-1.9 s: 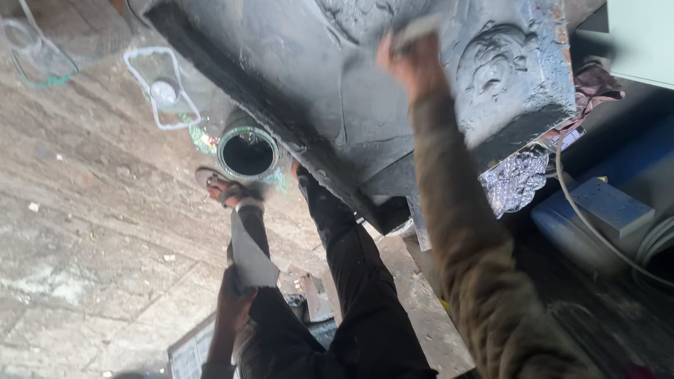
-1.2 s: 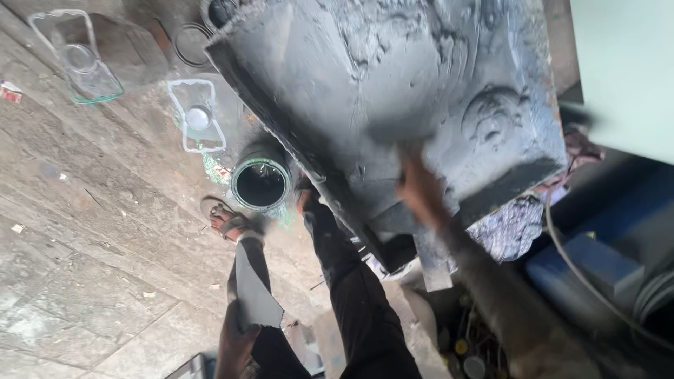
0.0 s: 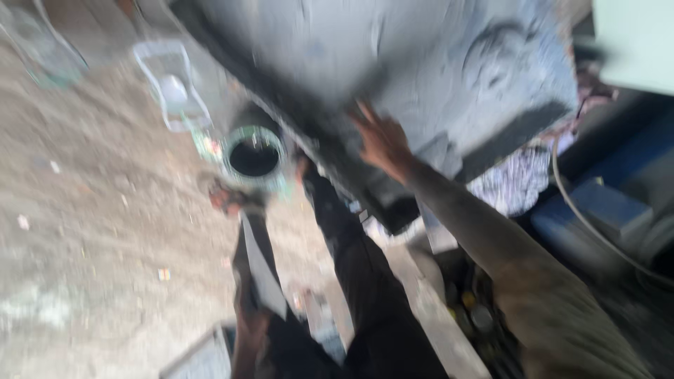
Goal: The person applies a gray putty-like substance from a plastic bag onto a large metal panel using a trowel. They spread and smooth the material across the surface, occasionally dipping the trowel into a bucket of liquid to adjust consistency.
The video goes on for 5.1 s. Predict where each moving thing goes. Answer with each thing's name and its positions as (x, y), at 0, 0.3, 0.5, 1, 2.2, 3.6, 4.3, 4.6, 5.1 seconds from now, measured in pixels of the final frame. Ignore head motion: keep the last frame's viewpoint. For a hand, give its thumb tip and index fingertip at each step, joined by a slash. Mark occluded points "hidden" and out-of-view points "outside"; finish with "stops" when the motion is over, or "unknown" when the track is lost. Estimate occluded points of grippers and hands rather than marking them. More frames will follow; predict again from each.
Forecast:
wide triangular putty knife: (262, 272) (267, 279) (265, 296) (271, 294) (294, 253) (384, 158) (252, 161) (240, 209) (261, 237)
T-shaped metal scraper: (361, 95) (402, 72) (404, 133) (431, 47) (405, 155) (580, 253) (411, 94) (375, 68) (403, 143)
left hand: (274, 307)/(251, 278) (274, 309)/(252, 283) (271, 316)/(254, 288) (276, 320)/(258, 288) (292, 267)/(272, 227) (371, 222)/(378, 191) (247, 204)/(205, 141) (253, 236)/(215, 201) (265, 263)/(235, 226)
right hand: (368, 144)/(354, 102) (391, 119)/(395, 84) (402, 154)/(404, 113) (402, 104)/(412, 74) (407, 178)/(406, 144) (566, 314)/(540, 257) (416, 128)/(417, 90) (366, 114)/(363, 75) (405, 156)/(410, 117)

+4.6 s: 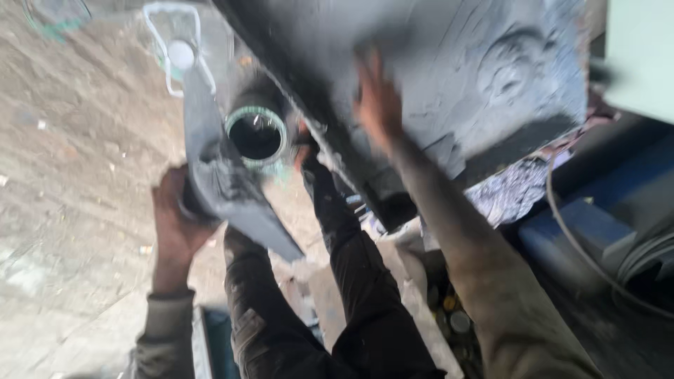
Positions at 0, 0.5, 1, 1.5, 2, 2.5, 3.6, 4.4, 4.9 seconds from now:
wide triangular putty knife: (223, 177) (244, 208) (275, 206) (432, 151) (350, 166) (257, 200) outside outside outside
T-shaped metal scraper: (377, 44) (398, 128) (408, 143) (500, 250) (498, 52) (411, 106) outside outside outside
left hand: (235, 206)/(197, 165) (246, 235)/(217, 195) (276, 219)/(247, 178) (410, 218)/(399, 152) (309, 209)/(298, 145) (251, 237)/(209, 186) outside outside outside
right hand: (363, 93)/(364, 51) (398, 142)/(407, 101) (404, 166)/(410, 133) (451, 282)/(481, 249) (490, 120)/(495, 79) (404, 129)/(407, 86) outside outside outside

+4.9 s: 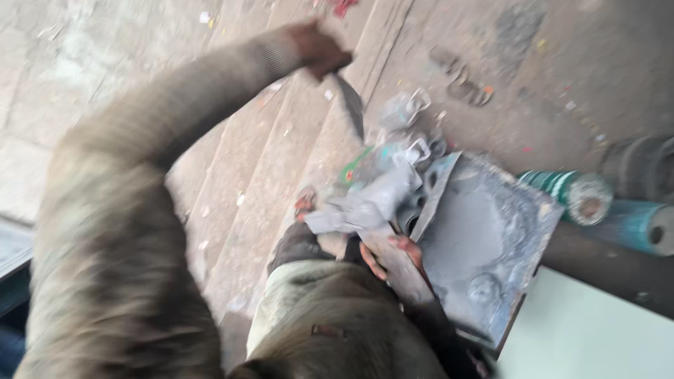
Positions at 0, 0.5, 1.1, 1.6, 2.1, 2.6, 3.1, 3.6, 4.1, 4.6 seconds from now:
wide triangular putty knife: (350, 103) (382, 126) (356, 159) (305, 102) (300, 43) (203, 39) (189, 68) (32, 77) (3, 101) outside
T-shaped metal scraper: (377, 226) (427, 167) (397, 147) (431, 135) (388, 112) (285, 25) (194, 26) (148, 55) (29, 31) outside
left hand: (327, 90)/(343, 71) (370, 178)/(357, 139) (328, 175)/(328, 126) (293, 132)/(270, 95) (297, 90)/(259, 63) (208, 86)/(171, 59) (187, 84)/(170, 74) (74, 106)/(41, 111) (50, 112)/(18, 126) (10, 134)/outside
right hand: (394, 239)/(369, 252) (416, 213)/(431, 173) (405, 189)/(393, 152) (431, 180)/(434, 129) (391, 124)/(384, 93) (340, 20)/(284, 26) (225, 37)/(190, 14) (150, 35)/(156, 50) (47, 16)/(27, 18) outside

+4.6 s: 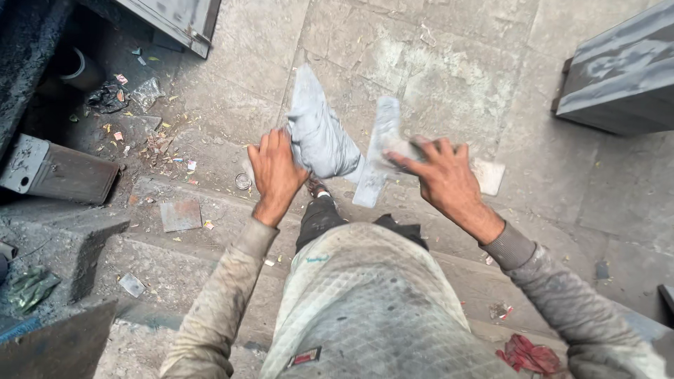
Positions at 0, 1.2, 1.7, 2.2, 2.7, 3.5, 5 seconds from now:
wide triangular putty knife: (319, 132) outside outside outside outside outside outside
T-shaped metal scraper: (390, 155) outside outside outside outside outside outside
left hand: (305, 167)/(286, 138) outside outside outside outside outside outside
right hand: (428, 172)/(395, 156) outside outside outside outside outside outside

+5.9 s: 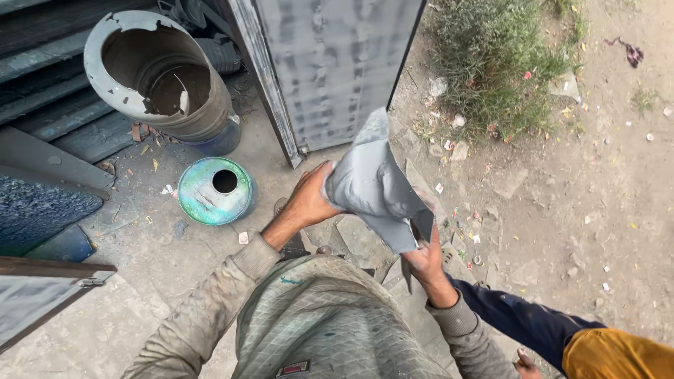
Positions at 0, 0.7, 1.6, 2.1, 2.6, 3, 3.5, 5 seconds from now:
wide triangular putty knife: (371, 184) (329, 93) (234, 124) (234, 129) (314, 42) (261, 10) (271, 66) (334, 60)
T-shaped metal scraper: (419, 232) (424, 83) outside outside (390, 19) outside outside outside
left hand: (355, 208)/(340, 170) (320, 119)/(301, 87) (243, 150)/(206, 132) (245, 156)/(210, 136) (298, 73)/(274, 40) (270, 44)/(232, 11) (277, 96)/(244, 75) (337, 87)/(317, 60)
right hand: (408, 221)/(418, 186) (429, 117)/(431, 81) outside outside (425, 31)/(392, 26) (444, 12)/outside outside outside

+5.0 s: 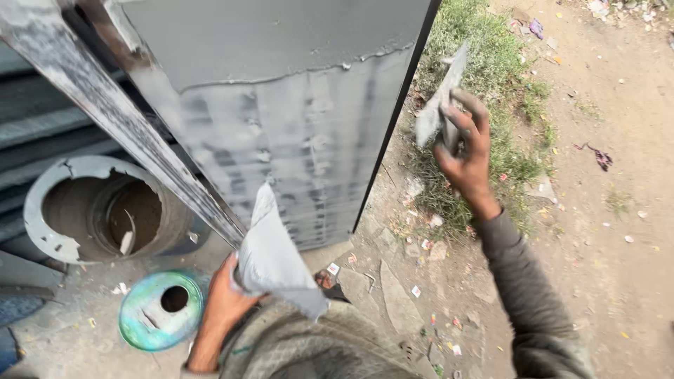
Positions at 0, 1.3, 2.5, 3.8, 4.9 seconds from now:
wide triangular putty knife: (272, 256) (223, 264) hidden (226, 247) (283, 216)
T-shaped metal scraper: (444, 103) outside (366, 244) (243, 77) (368, 143)
left hand: (271, 287)/(254, 255) (214, 297)/(190, 264) unknown
right hand: (442, 135)/(442, 111) outside (381, 281)/(378, 252) (293, 69)/(258, 50) (385, 174)/(357, 152)

